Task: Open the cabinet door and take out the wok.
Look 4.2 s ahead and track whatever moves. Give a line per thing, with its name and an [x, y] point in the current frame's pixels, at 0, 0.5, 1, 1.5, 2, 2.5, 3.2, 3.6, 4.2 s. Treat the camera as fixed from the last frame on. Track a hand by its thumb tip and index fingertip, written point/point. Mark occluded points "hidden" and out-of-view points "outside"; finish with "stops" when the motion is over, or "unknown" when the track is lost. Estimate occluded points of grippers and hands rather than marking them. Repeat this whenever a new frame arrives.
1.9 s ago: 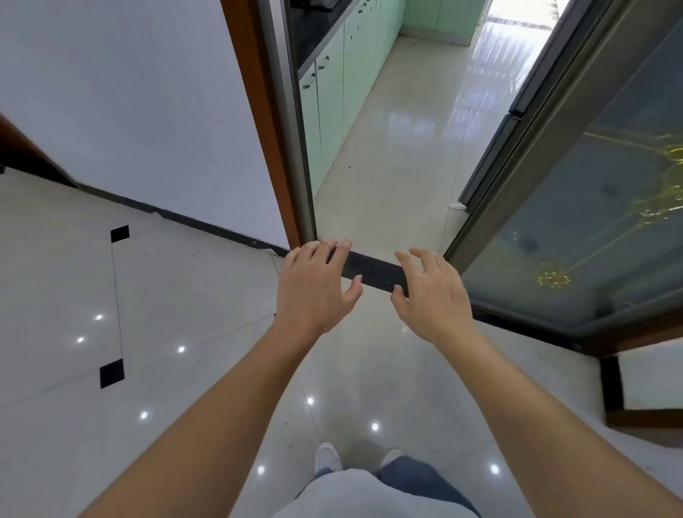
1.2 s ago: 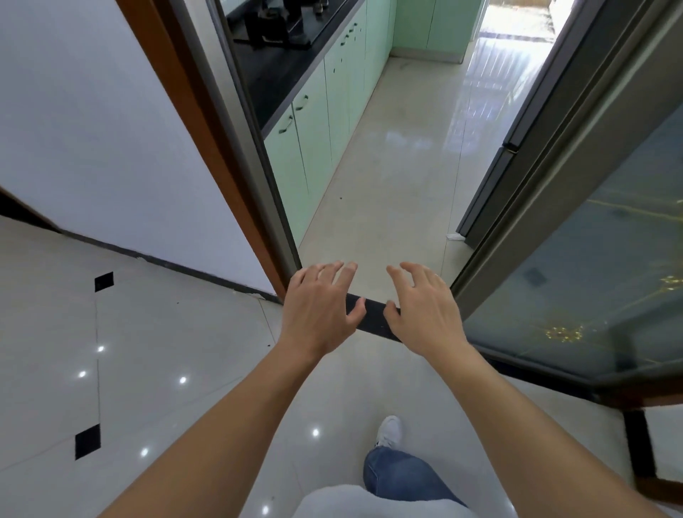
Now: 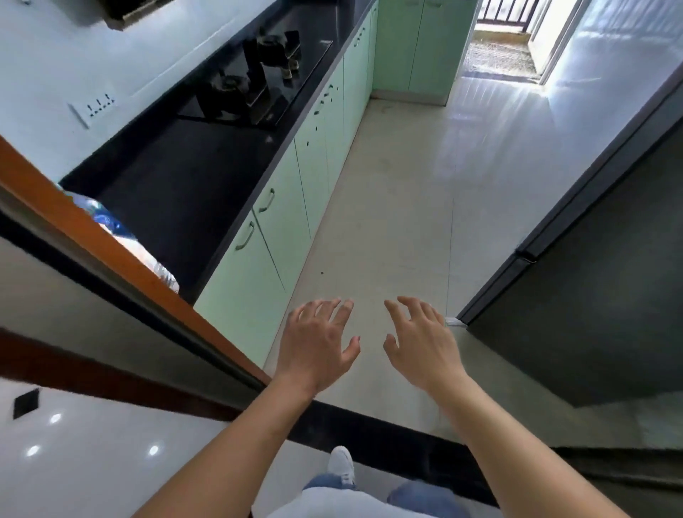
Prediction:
light green cabinet door: [243, 294] [243, 294] [243, 294] [243, 294] [243, 294] [243, 294] [242, 279] [247, 280] [268, 302]
light green cabinet door: [284, 219] [284, 219] [284, 219] [284, 219] [284, 219] [284, 219] [285, 216] [292, 210] [324, 206]
left hand: [358, 336]/[348, 302] [375, 247]/[366, 227] [389, 176]/[377, 166] [341, 158]/[327, 156] [291, 166]/[275, 167] [267, 200]/[246, 204] [273, 230]/[247, 228] [293, 244]/[270, 241] [334, 262]/[306, 271]
right hand: [391, 341]/[393, 306] [402, 258]/[404, 233] [422, 192]/[420, 175] [374, 169]/[368, 152] [315, 164]/[303, 152] [290, 189]/[274, 181] [283, 214]/[266, 208] [301, 213]/[288, 211] [359, 183]/[355, 188]

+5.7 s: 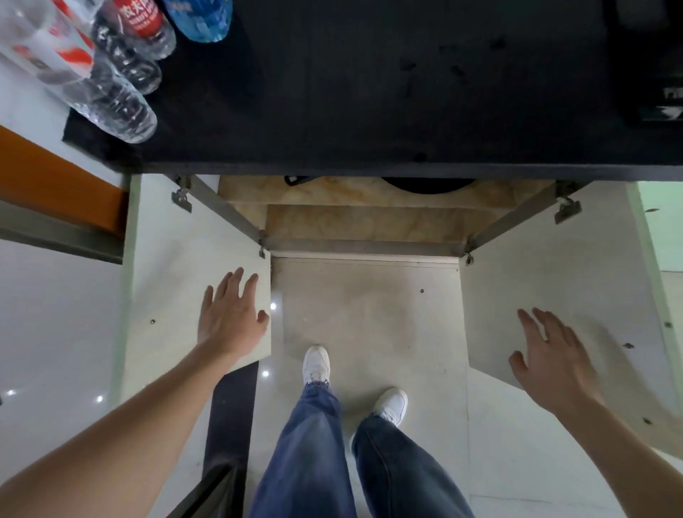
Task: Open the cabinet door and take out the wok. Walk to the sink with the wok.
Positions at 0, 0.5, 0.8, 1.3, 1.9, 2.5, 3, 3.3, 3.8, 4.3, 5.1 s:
black wok with long handle: [429, 184] [429, 184] [424, 178] [422, 176] [404, 184] [400, 196] [407, 246] [414, 286] [472, 327] outside outside
left hand: [262, 309]/[252, 271] [308, 204]/[299, 168] [325, 187]/[312, 174] [357, 211]/[359, 224] [357, 251]/[361, 264] [357, 266]/[357, 286] [345, 355]/[343, 377] [335, 422]/[325, 457] outside outside outside
right hand: [523, 369]/[528, 326] [388, 298]/[398, 267] [351, 238]/[364, 214] [358, 197]/[351, 208] [345, 219]/[355, 229] [344, 243]/[351, 252] [334, 321]/[341, 332] [325, 376]/[331, 393] [308, 484]/[320, 516] outside outside

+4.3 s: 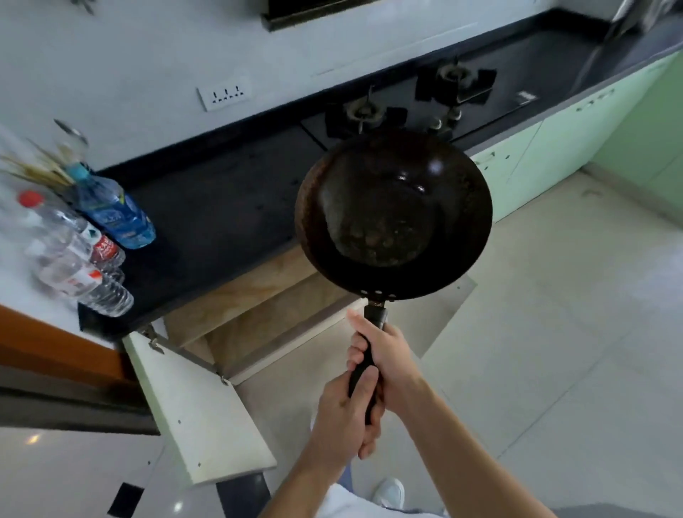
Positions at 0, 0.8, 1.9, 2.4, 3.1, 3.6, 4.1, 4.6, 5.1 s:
black wok with long handle: [394, 214] [546, 150] outside outside outside outside outside outside outside
left hand: [371, 370]/[371, 406] [450, 248]/[434, 270] outside outside outside outside outside outside outside
right hand: [347, 313]/[361, 336] [446, 211]/[452, 223] outside outside outside outside outside outside outside

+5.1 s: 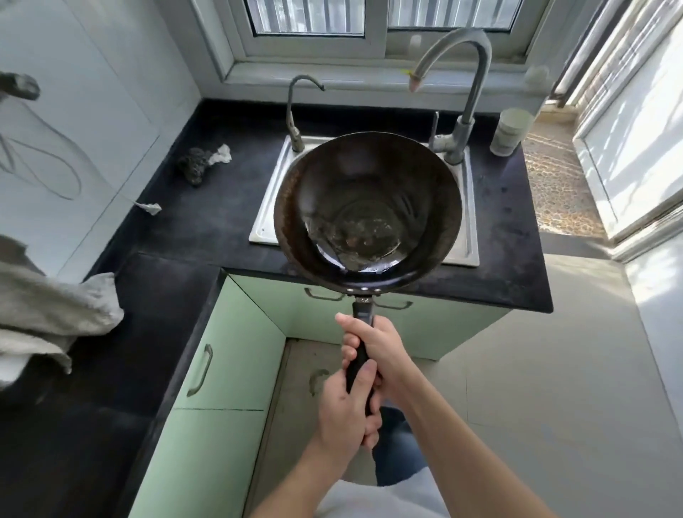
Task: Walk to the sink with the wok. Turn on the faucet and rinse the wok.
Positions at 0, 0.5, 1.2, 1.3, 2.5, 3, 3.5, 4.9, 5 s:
black wok with long handle: [368, 213] [361, 134] [351, 153] [350, 154] [357, 170] [369, 169] [373, 169] [365, 169] [365, 169]
left hand: [371, 366]/[371, 397] [373, 243]/[376, 260] [352, 243]/[352, 256] [349, 245]/[349, 258] [337, 256]/[335, 273] [353, 255]/[351, 273] stops
right hand: [335, 320]/[356, 337] [342, 218]/[359, 224] [329, 223]/[339, 226] [326, 223]/[336, 227] [390, 216]/[392, 226] [431, 127]/[433, 120] [434, 139]/[432, 116] [401, 253]/[405, 240] [388, 259]/[388, 253]

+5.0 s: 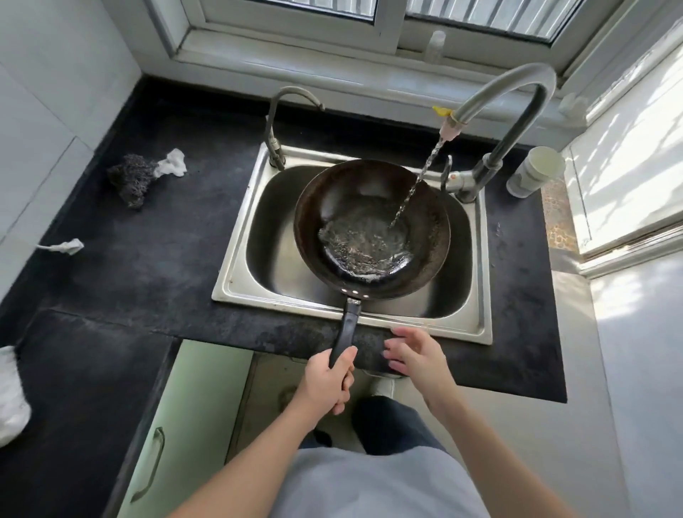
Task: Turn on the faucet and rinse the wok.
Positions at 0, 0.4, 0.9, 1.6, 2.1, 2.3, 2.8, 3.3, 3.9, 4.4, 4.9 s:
black wok with long handle: [372, 230] [375, 229] [376, 234] [360, 216] [358, 214] [368, 224] [354, 208] [354, 236] [353, 211] [369, 224] [358, 232]
left hand: [354, 350]/[351, 374] [344, 349]/[342, 371] [349, 361]/[348, 385] [343, 349]/[342, 374] [331, 362]/[331, 387] [339, 365]/[339, 389] [338, 344]/[339, 369] [332, 377]/[331, 404] [334, 350]/[335, 375] [345, 356]/[344, 380] [340, 364]/[339, 389]
right hand: [392, 348]/[392, 335] [343, 315]/[341, 328] [326, 317]/[332, 323] [315, 302]/[328, 315] [305, 315]/[316, 324] [317, 316]/[326, 327] [313, 304]/[323, 314] [310, 334]/[320, 343] [310, 311]/[320, 322] [324, 321]/[334, 327] [316, 327]/[326, 337]

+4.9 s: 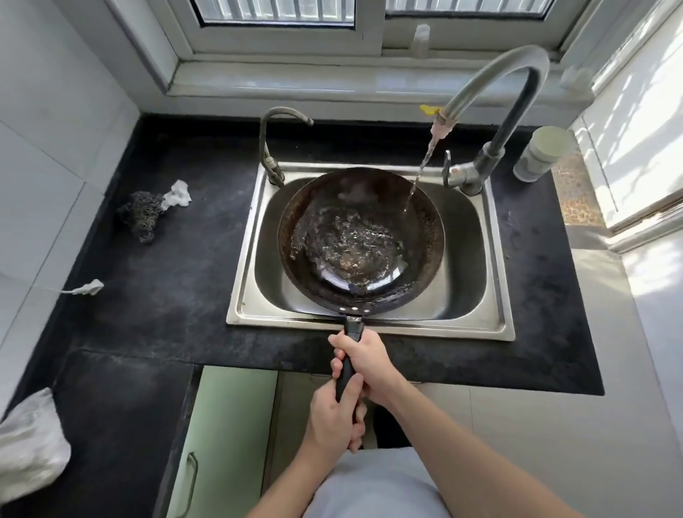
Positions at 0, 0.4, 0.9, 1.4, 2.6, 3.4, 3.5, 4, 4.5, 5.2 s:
black wok with long handle: [361, 241] [374, 233] [390, 244] [360, 232] [318, 232] [343, 241] [346, 239] [351, 229] [353, 217] [376, 161]
left hand: [357, 378]/[359, 403] [362, 370]/[363, 393] [372, 376]/[373, 402] [355, 368]/[358, 392] [326, 373]/[335, 410] [346, 364]/[350, 389] [345, 363]/[350, 389] [350, 360]/[356, 386] [355, 358]/[359, 381] [384, 298]/[390, 326]
right hand: [330, 341]/[340, 351] [336, 333]/[347, 345] [348, 340]/[359, 354] [328, 333]/[340, 347] [293, 351]/[308, 349] [304, 313]/[316, 337] [303, 309]/[315, 336] [315, 312]/[327, 329] [316, 312]/[332, 318] [341, 263]/[360, 272]

